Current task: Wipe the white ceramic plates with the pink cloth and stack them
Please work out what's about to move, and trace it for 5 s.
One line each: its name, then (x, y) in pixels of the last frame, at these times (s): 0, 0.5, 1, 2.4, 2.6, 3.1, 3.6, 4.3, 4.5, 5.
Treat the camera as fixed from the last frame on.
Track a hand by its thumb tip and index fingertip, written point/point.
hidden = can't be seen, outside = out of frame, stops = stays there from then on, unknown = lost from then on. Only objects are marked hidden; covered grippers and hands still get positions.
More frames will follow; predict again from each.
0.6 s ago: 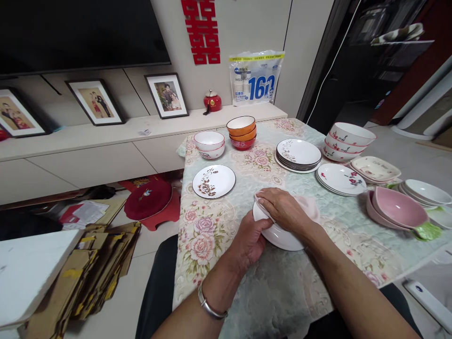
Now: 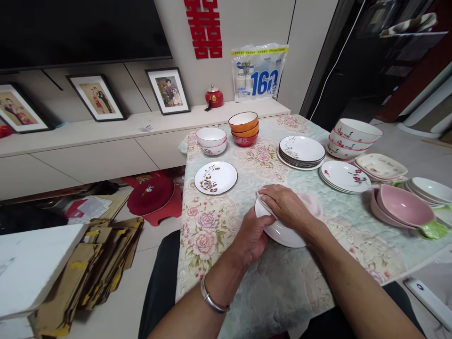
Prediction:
pink cloth: (302, 202) (302, 202) (303, 202) (280, 202) (279, 201) (279, 203) (279, 206) (306, 203) stops
right hand: (263, 195)/(257, 194) (263, 195)/(257, 194) (263, 195)/(257, 194) (275, 189)/(272, 189) (273, 191)/(269, 189) (273, 190)/(268, 187) (271, 191)/(264, 188) (268, 195)/(261, 192) stops

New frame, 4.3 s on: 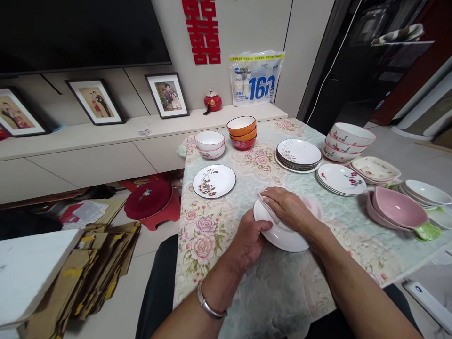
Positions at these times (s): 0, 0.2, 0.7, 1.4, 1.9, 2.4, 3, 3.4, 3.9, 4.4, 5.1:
white plate with brown flowers: (284, 223) (284, 223) (282, 224) (283, 222) (283, 224) (283, 222) (283, 223) (282, 221) (277, 216) (279, 223) (281, 221)
pink cloth: (304, 205) (305, 205) (305, 206) (308, 207) (307, 207) (278, 206) (277, 207) (302, 204) (301, 204) (297, 205) (277, 208)
left hand: (275, 227)/(273, 208) (275, 226)/(273, 207) (273, 226)/(272, 209) (274, 226)/(272, 208) (274, 227)/(272, 209) (274, 226)/(271, 205) (274, 222)/(269, 205) (276, 221)/(269, 202) (271, 224)/(266, 197) (268, 228)/(267, 204) (268, 223)/(264, 199)
right hand: (266, 198)/(259, 195) (266, 197)/(259, 195) (265, 198)/(259, 195) (268, 196)/(263, 194) (266, 198)/(260, 194) (274, 192)/(272, 191) (273, 193)/(270, 193) (263, 201)/(256, 201) (263, 200)/(256, 197) (259, 204)/(252, 204) (269, 195)/(263, 195)

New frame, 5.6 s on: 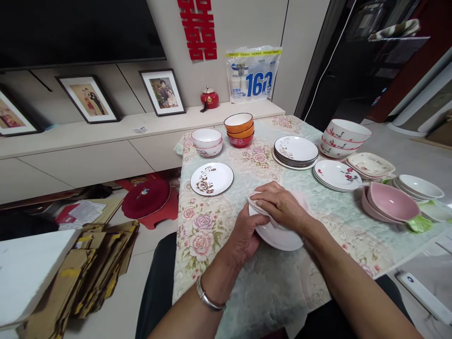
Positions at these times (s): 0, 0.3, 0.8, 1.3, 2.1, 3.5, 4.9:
white plate with brown flowers: (278, 221) (275, 215) (277, 218) (277, 218) (266, 204) (293, 161) (294, 144)
pink cloth: (297, 200) (278, 200) (274, 204) (277, 214) (288, 199) (291, 202) (291, 202)
left hand: (271, 221)/(266, 196) (267, 210)/(262, 195) (265, 215)/(262, 196) (250, 194)/(267, 193) (259, 202)/(250, 187) (263, 220)/(272, 200) (267, 224)/(275, 206)
right hand: (260, 199)/(252, 197) (274, 187)/(269, 188) (266, 193)/(260, 191) (264, 206)/(258, 204) (285, 184)/(278, 182) (305, 171)/(308, 169) (296, 158)/(305, 154)

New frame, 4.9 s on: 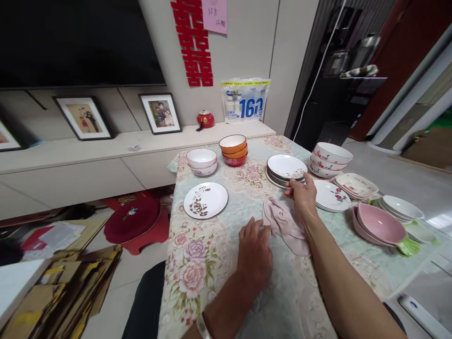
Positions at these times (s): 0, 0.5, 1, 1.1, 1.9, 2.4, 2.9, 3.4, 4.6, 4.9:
white plate with brown flowers: (206, 201) (206, 201) (217, 201) (218, 201) (256, 219) (268, 227) (269, 228) (269, 229) (275, 236) (269, 228)
pink cloth: (285, 223) (277, 225) (278, 226) (279, 226) (271, 233) (270, 236) (271, 241) (271, 243) (273, 232) (275, 225)
left hand: (264, 250)/(271, 228) (201, 213)/(188, 201) unknown
right hand: (290, 179)/(297, 174) (267, 207)/(267, 197) (269, 207)/(265, 200) (270, 206)/(265, 199) (254, 215)/(248, 214) (257, 218)/(251, 217) (254, 221)/(250, 222) (256, 221)/(251, 224) (266, 211)/(263, 212) (273, 205)/(272, 206)

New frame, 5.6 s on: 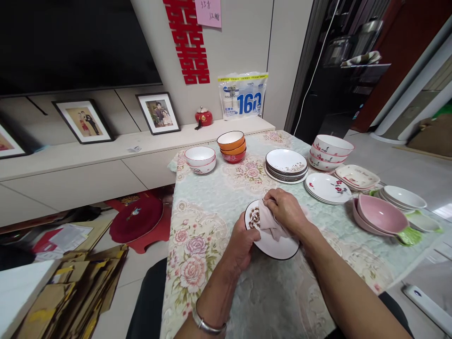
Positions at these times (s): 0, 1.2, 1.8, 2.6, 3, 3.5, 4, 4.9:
pink cloth: (272, 220) (274, 228) (268, 234) (269, 232) (268, 233) (268, 232) (267, 232) (270, 223)
left hand: (261, 239)/(262, 211) (263, 238)/(263, 213) (265, 229)/(261, 212) (261, 233)/(259, 214) stops
right hand: (266, 202)/(264, 204) (256, 208)/(252, 208) (253, 230)/(245, 219) (251, 215)/(248, 214) (249, 217)/(246, 216) (251, 217)/(248, 216) (250, 217)/(248, 215) (260, 208)/(258, 208)

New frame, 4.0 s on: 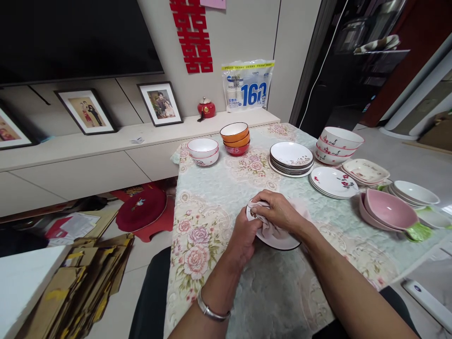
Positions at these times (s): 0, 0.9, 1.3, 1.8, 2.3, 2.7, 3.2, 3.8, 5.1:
pink cloth: (270, 224) (273, 215) (277, 214) (282, 214) (272, 221) (272, 223) (282, 218) stops
left hand: (265, 224)/(263, 206) (264, 226)/(261, 204) (265, 227)/(262, 204) (266, 223)/(259, 200) (269, 230)/(268, 205) (270, 230)/(269, 206) (272, 230)/(271, 205) (266, 227)/(264, 205) (266, 227)/(263, 207)
right hand: (253, 209)/(251, 207) (263, 200)/(261, 200) (263, 200)/(261, 198) (273, 194)/(272, 192) (257, 202)/(255, 201) (256, 202)/(253, 201) (269, 195)/(268, 198) (269, 194)/(268, 197) (266, 198)/(264, 197)

